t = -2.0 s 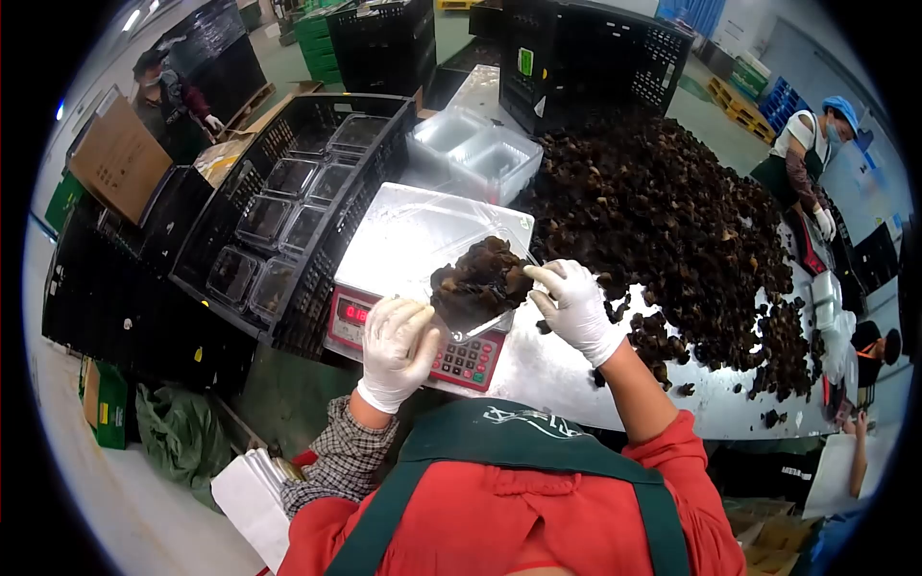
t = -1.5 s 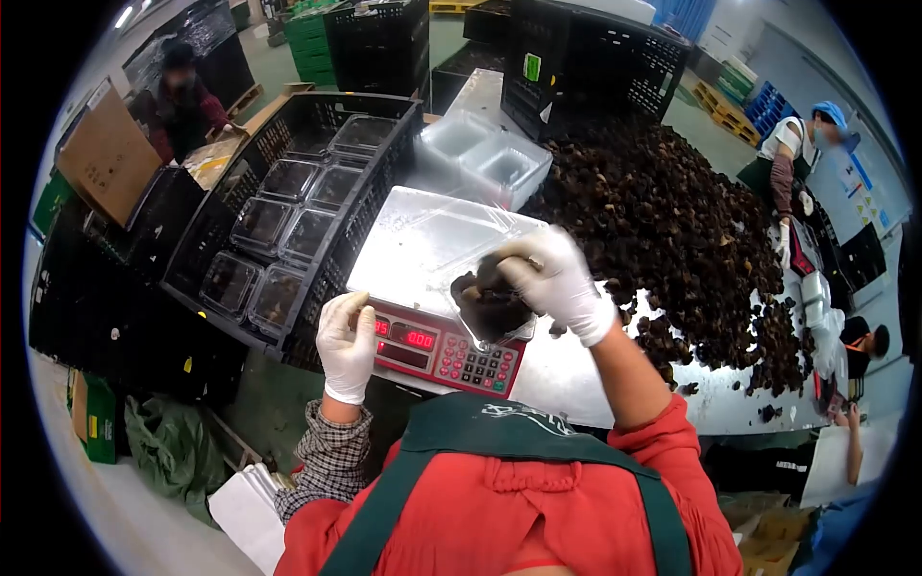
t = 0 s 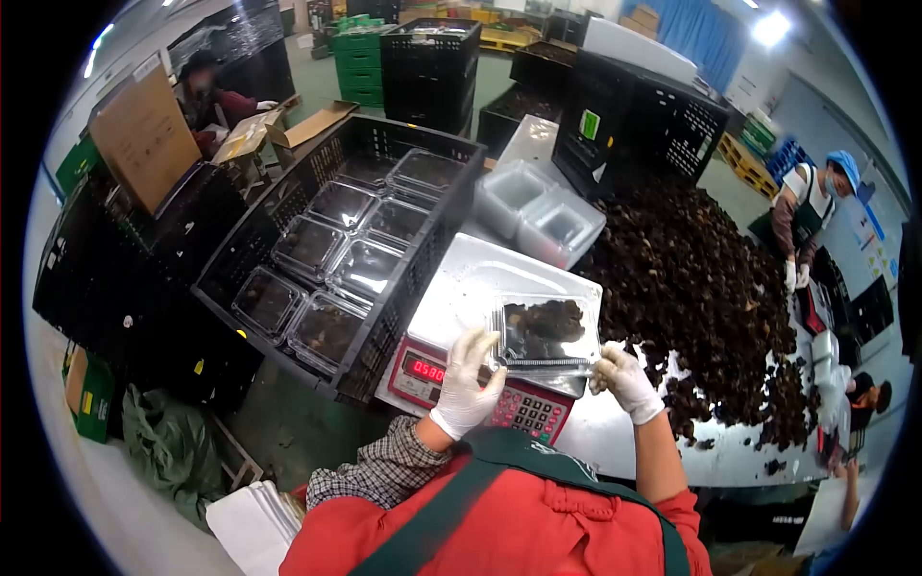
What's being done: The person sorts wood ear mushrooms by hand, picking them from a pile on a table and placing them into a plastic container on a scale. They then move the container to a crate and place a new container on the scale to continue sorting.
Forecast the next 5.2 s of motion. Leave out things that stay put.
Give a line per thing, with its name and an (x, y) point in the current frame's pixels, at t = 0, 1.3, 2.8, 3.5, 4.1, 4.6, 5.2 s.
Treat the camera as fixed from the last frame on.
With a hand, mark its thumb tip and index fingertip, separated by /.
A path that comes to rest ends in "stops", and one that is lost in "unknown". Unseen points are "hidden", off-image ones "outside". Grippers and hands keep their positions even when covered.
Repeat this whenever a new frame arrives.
clear plastic clamshell container: (545, 334) (360, 198) (446, 201) hidden hidden hidden hidden
clear plastic clamshell container: hidden hidden (596, 186) (535, 321) stops
large handful of wood ear mushrooms: hidden hidden hidden (696, 403) (696, 404) (681, 418) (669, 435)
left hand: (499, 370)/(495, 334) (348, 192)/(342, 192) (617, 226)/(600, 217) (639, 422)/(650, 387) (651, 419)/(658, 373) (648, 455)/(662, 419) (644, 461)/(666, 415)
right hand: (596, 360)/(588, 358) (627, 388)/(624, 381) (606, 397)/(606, 393) (649, 423)/(658, 410) (678, 425)/(702, 401) (662, 448)/(674, 425) (664, 448)/(667, 434)

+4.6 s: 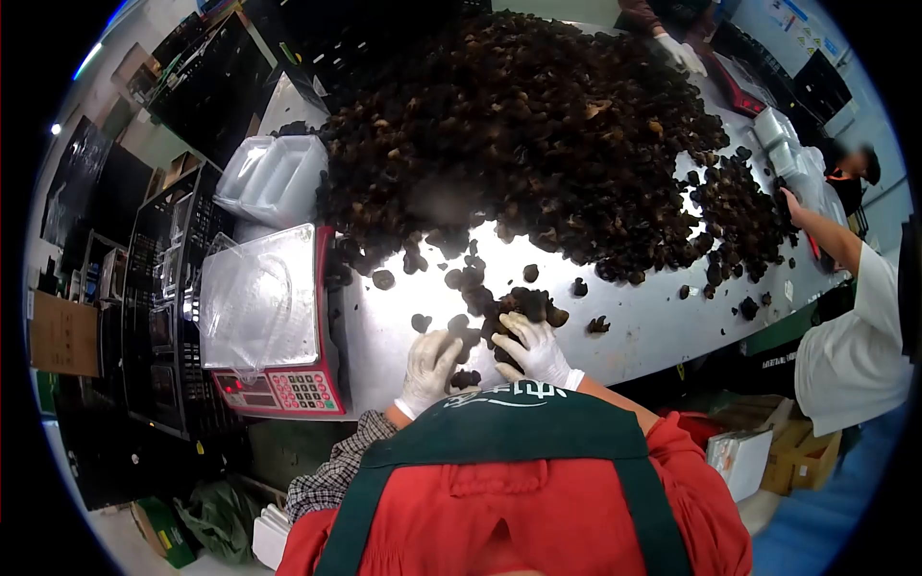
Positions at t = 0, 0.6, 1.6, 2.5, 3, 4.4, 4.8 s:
large handful of wood ear mushrooms: (487, 328) (470, 360) (479, 349) (505, 340) (441, 248) (270, 321) (270, 321)
left hand: (476, 383)/(459, 338) (483, 387)/(463, 330) (490, 393)/(469, 328) (495, 354)/(501, 316) (447, 276)/(436, 242) (347, 370)/(337, 344) (508, 367)/(515, 337)
right hand: (499, 365)/(496, 333) (484, 374)/(480, 354) (491, 381)/(484, 350) (515, 349)/(508, 317) (459, 266)/(440, 235) (577, 283)/(582, 269) (582, 359)/(586, 348)

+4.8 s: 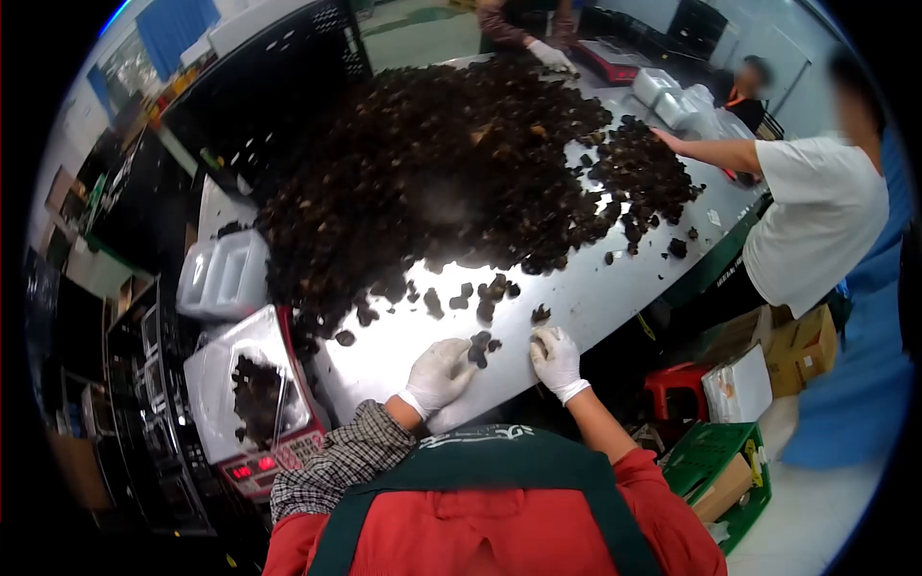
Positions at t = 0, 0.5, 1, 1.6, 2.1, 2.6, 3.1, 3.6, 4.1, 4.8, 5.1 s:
small handful of wood ear mushrooms: (481, 348) hidden hidden hidden (484, 302) (461, 342) (467, 344) (469, 345) (464, 343) (468, 344) (479, 344)
left hand: (471, 370)/(468, 344) (495, 335)/(502, 321) (520, 312)/(517, 293) (526, 309)/(515, 298) (510, 299)/(504, 297) (470, 321)/(475, 319) (474, 314)/(479, 317) (477, 315)/(481, 319) (470, 315)/(480, 316) (471, 312)/(482, 317) (489, 319)/(493, 321)
right hand: (536, 345)/(536, 334) (533, 314)/(533, 299) stops

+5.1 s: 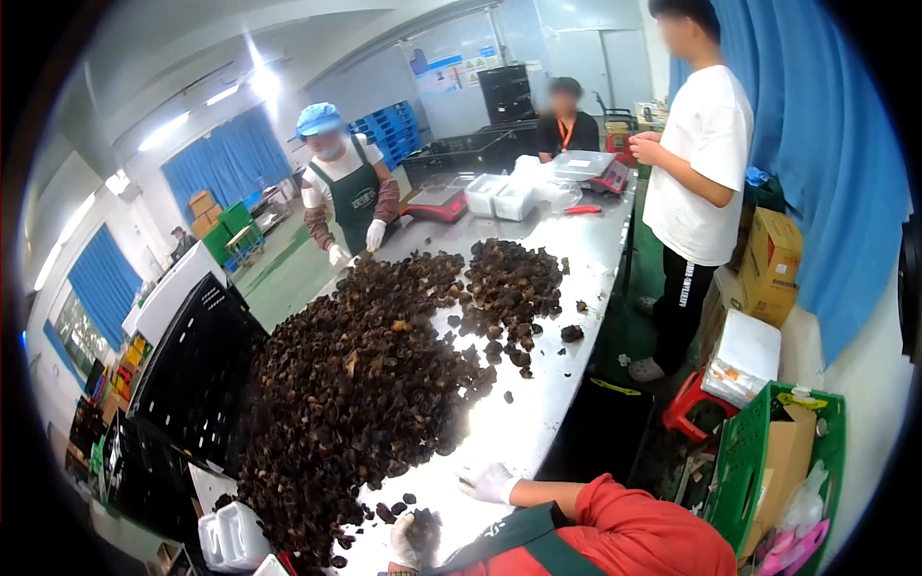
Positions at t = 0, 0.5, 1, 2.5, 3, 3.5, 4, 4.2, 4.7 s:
small handful of wood ear mushrooms: (425, 531) (410, 541) outside hidden hidden hidden hidden hidden hidden
few wood ear mushroom pieces: hidden hidden (386, 514) (386, 514) (378, 515) (362, 514) outside outside hidden
left hand: (410, 514)/(414, 514) (398, 530)/(410, 524) outside outside outside outside outside outside outside
right hand: (459, 484)/(455, 470) (474, 477)/(483, 474) (455, 478)/(453, 470) (451, 493)/(449, 477) (384, 508)/(384, 500) (369, 520)/(368, 513) outside (399, 575)/(394, 569) (417, 570)/(412, 569)

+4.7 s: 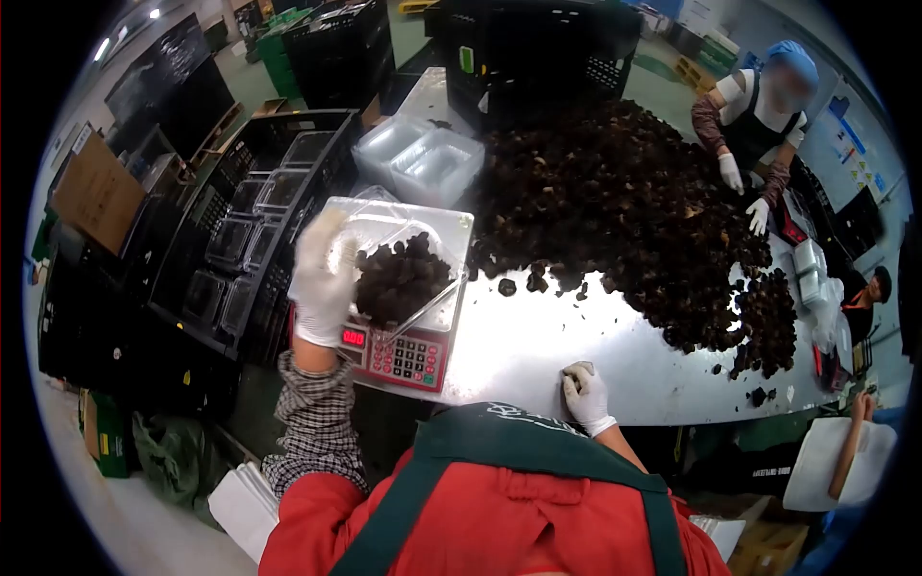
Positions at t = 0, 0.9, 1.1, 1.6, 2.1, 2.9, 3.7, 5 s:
single wood ear mushroom piece: (507, 287) (507, 287) (507, 287) (504, 282) (421, 241) hidden hidden hidden
left hand: (352, 239)/(341, 215) (415, 312)/(387, 256) (406, 312)/(384, 266) (307, 293)/(295, 269) (307, 290)/(302, 271) (243, 284)/(243, 268) (330, 326)/(327, 307) (349, 324)/(351, 315)
right hand: (569, 378)/(568, 374) (507, 329)/(505, 320) (509, 312)/(506, 303) (503, 288)/(503, 281) (418, 239)/(422, 237) (506, 252)/(505, 257) (458, 210)/(448, 228) (446, 319)/(444, 312)

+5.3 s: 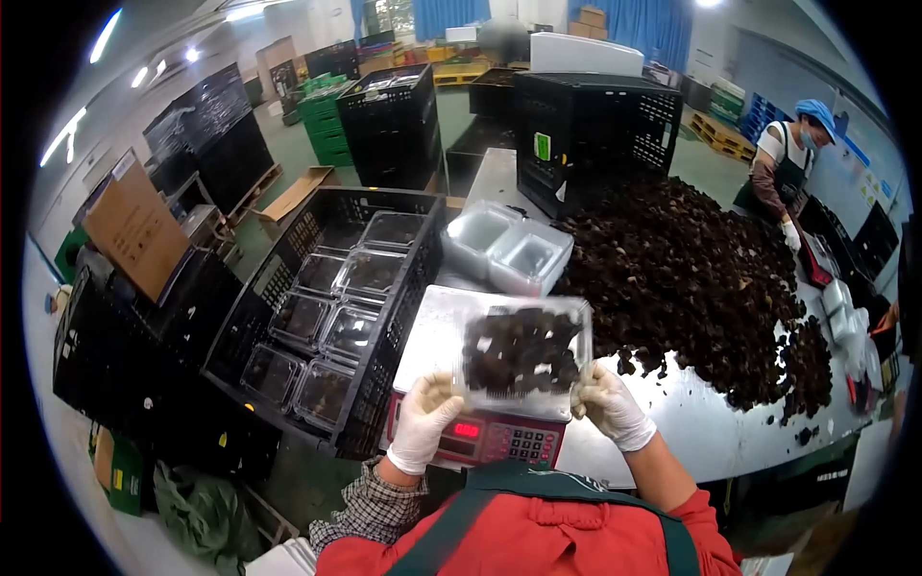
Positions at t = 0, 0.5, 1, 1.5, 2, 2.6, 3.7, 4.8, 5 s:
clear plastic clamshell container: (524, 353) (323, 285) (349, 319) (366, 315) hidden hidden hidden hidden hidden
clear plastic clamshell container: hidden hidden hidden (508, 248) (534, 208) (506, 355) stops
left hand: (461, 398)/(454, 380) (314, 301)/(326, 304) (345, 335)/(318, 332) (537, 281)/(526, 277) (564, 260)/(552, 254) (641, 443)/(651, 404) (678, 422)/(676, 384) (637, 406)/(633, 377) (641, 410)/(637, 382)
right hand: (580, 390)/(587, 384) (619, 385)/(621, 370) (636, 429)/(635, 428) (637, 429)/(637, 428) (639, 428)/(638, 429) (666, 372)/(666, 370) (702, 400)/(703, 386) (629, 439)/(645, 411) (691, 439)/(714, 420)

